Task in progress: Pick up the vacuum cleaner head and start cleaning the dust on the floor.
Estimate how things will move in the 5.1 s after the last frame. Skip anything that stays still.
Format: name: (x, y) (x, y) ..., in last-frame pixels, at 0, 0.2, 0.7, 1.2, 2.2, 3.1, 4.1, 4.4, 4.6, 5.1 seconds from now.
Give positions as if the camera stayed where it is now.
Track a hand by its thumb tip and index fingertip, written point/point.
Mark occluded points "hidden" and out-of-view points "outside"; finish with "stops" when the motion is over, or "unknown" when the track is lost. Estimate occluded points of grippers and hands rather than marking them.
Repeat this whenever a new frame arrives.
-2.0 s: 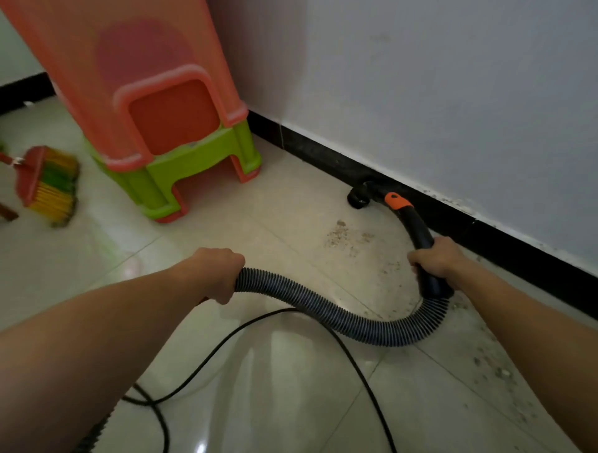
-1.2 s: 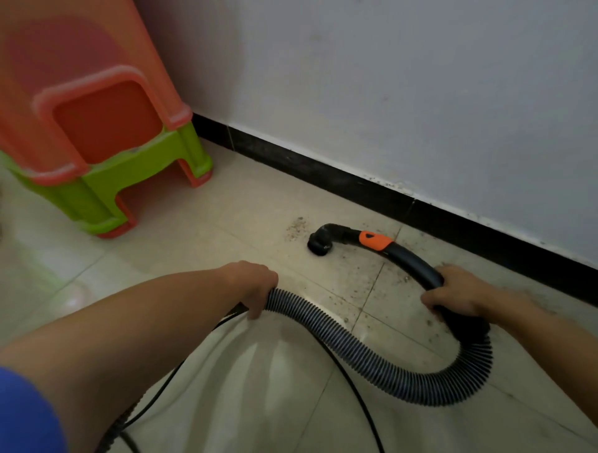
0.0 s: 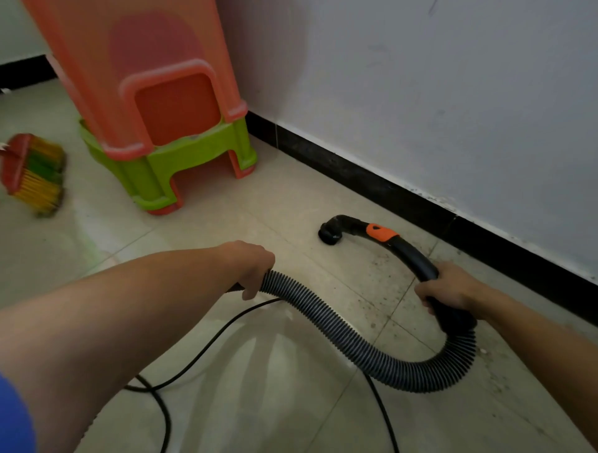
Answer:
black and orange vacuum cleaner head with hose: (402, 248) (386, 245) (433, 265) (436, 258) (461, 270) (514, 289) (519, 321) (463, 308) (458, 318) (530, 370)
left hand: (243, 297)/(257, 276) (228, 300)/(241, 278) (257, 327)/(262, 305) (267, 296)/(278, 275) (274, 279)/(288, 268) (303, 309)/(312, 302) (285, 322)/(294, 311) (239, 334)/(250, 323) (232, 342)/(246, 330) (270, 339)/(287, 323)
right hand: (417, 295)/(421, 288) (404, 294)/(406, 286) (473, 321)/(469, 310) (444, 297)/(459, 288) (460, 318)/(470, 311) (507, 336)/(519, 343) (501, 368)/(511, 367) (453, 352)/(461, 346) (450, 363)/(457, 358) (514, 429)/(521, 430)

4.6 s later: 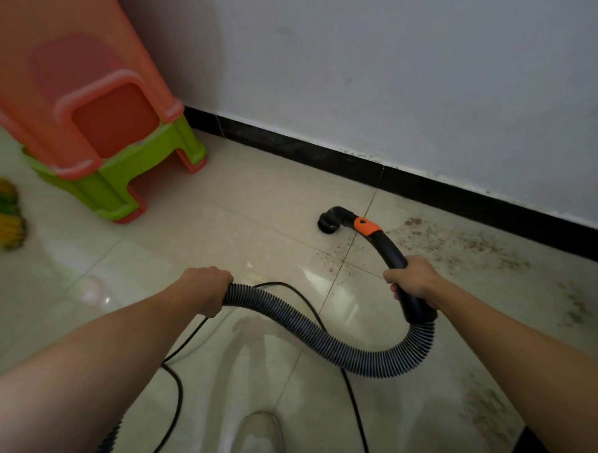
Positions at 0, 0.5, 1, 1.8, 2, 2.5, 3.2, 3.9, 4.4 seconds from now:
black and orange vacuum cleaner head with hose: (383, 243) (431, 265) (435, 301) (409, 295) (405, 274) (391, 278) (425, 278) (415, 237) (492, 254)
left hand: (214, 302)/(224, 292) (243, 292)/(256, 279) (256, 337)/(264, 316) (255, 332)/(265, 310) (233, 317)/(240, 298) (237, 330)/(246, 308) (255, 333)/(263, 310) (271, 306)/(281, 292) (280, 302)/(288, 283)
right hand: (386, 278)/(392, 274) (432, 311)/(438, 310) (449, 349)/(454, 344) (421, 338)/(429, 329) (412, 318)/(417, 314) (404, 321)/(408, 311) (431, 318)/(443, 312) (425, 264)/(441, 255) (485, 289)/(508, 290)

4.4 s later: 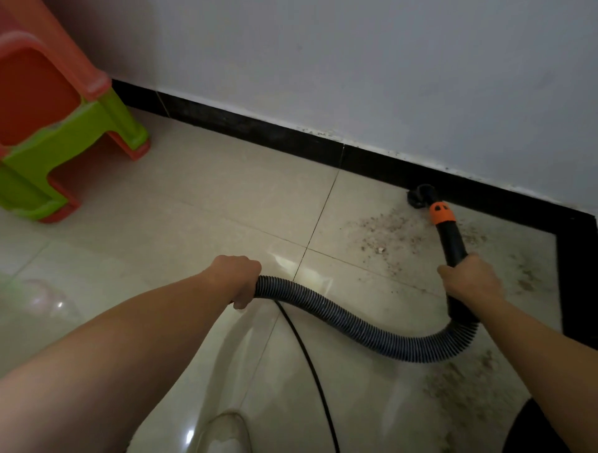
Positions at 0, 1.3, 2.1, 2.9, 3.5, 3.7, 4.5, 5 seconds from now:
black and orange vacuum cleaner head with hose: (449, 235) (457, 278) (380, 265) (335, 34) outside outside (261, 48) (333, 175)
left hand: (236, 302)/(245, 279) (228, 307)/(240, 290) outside/(163, 432) (106, 388)/(102, 373) (4, 49)/(20, 76) outside outside/(247, 8) (375, 124)/(366, 131)
right hand: (444, 269)/(465, 268) (453, 330)/(459, 330) (399, 319)/(409, 309) (350, 69)/(363, 69) (361, 9)/(366, 0) outside (294, 130)/(372, 132) (327, 368)/(329, 345)

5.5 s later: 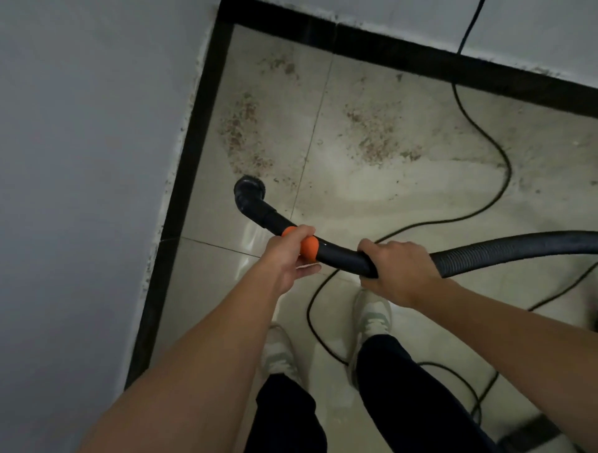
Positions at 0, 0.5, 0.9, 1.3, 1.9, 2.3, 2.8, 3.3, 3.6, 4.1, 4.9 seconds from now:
black and orange vacuum cleaner head with hose: (332, 255) (370, 289) (394, 249) (381, 256) (352, 254) (353, 215) (338, 220) (332, 221) (325, 206) (316, 207) (295, 198)
left hand: (316, 231)/(307, 237) (282, 257)/(275, 270) (262, 247)/(253, 242) (256, 241)/(243, 229) (252, 249)/(242, 231) stops
right hand: (358, 272)/(362, 252) (384, 297)/(390, 290) (408, 259)/(416, 250) (389, 267)/(398, 261) (359, 265)/(368, 261) (358, 233)/(367, 229) (345, 236)/(352, 231) (339, 237)/(346, 231) (330, 223)/(337, 218) (325, 224)/(331, 220) (304, 216)/(310, 209)

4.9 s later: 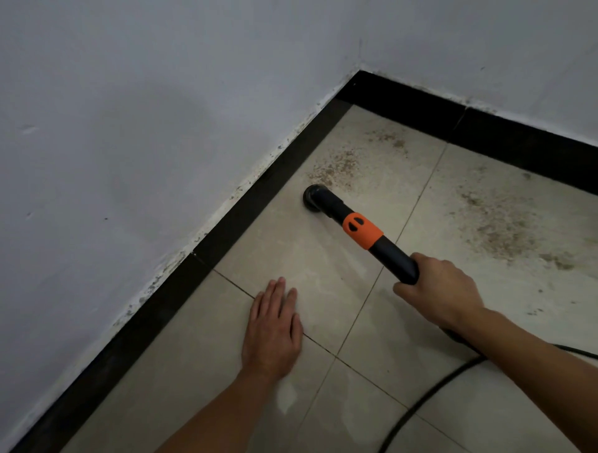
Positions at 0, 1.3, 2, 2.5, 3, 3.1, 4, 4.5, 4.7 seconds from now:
black and orange vacuum cleaner head with hose: (389, 254) (362, 224) (437, 259) (423, 246) (420, 204) (416, 211) (388, 175) (396, 140) (386, 138)
left hand: (296, 316)/(291, 293) (294, 314)/(290, 291) (294, 237)/(287, 222) (301, 224)/(290, 212) (303, 215)/(291, 204) stops
right hand: (397, 284)/(409, 276) (364, 258)/(368, 250) (444, 288)/(459, 278) (427, 274)/(441, 262) (420, 230)/(434, 217) (418, 238)/(431, 224) (392, 198)/(405, 187) (397, 165)/(408, 153) (387, 159)/(401, 151)

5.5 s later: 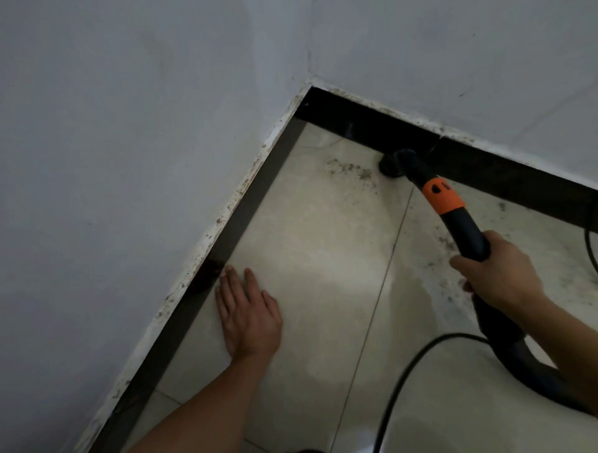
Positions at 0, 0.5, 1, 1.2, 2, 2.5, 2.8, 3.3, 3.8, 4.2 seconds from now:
black and orange vacuum cleaner head with hose: (462, 225) (465, 233) (427, 214) (408, 202) (464, 258) (453, 284) (419, 259) (378, 195) (483, 406) (490, 318)
left hand: (261, 294)/(244, 275) (263, 297)/(245, 277) (264, 296)/(247, 277) (264, 297)/(247, 279) (259, 295)/(242, 275) (264, 297)/(246, 276) (262, 299)/(246, 279) (257, 298)/(241, 278) (264, 301)/(249, 280) (313, 281)/(299, 260)
right hand: (449, 260)/(466, 249) (450, 273)/(455, 267) (414, 253)/(419, 246) (397, 237)/(404, 228) (457, 303)/(465, 302) (446, 328)/(456, 329) (412, 296)/(421, 292) (372, 232)/(379, 224) (489, 437)/(512, 431) (489, 352)/(513, 346)

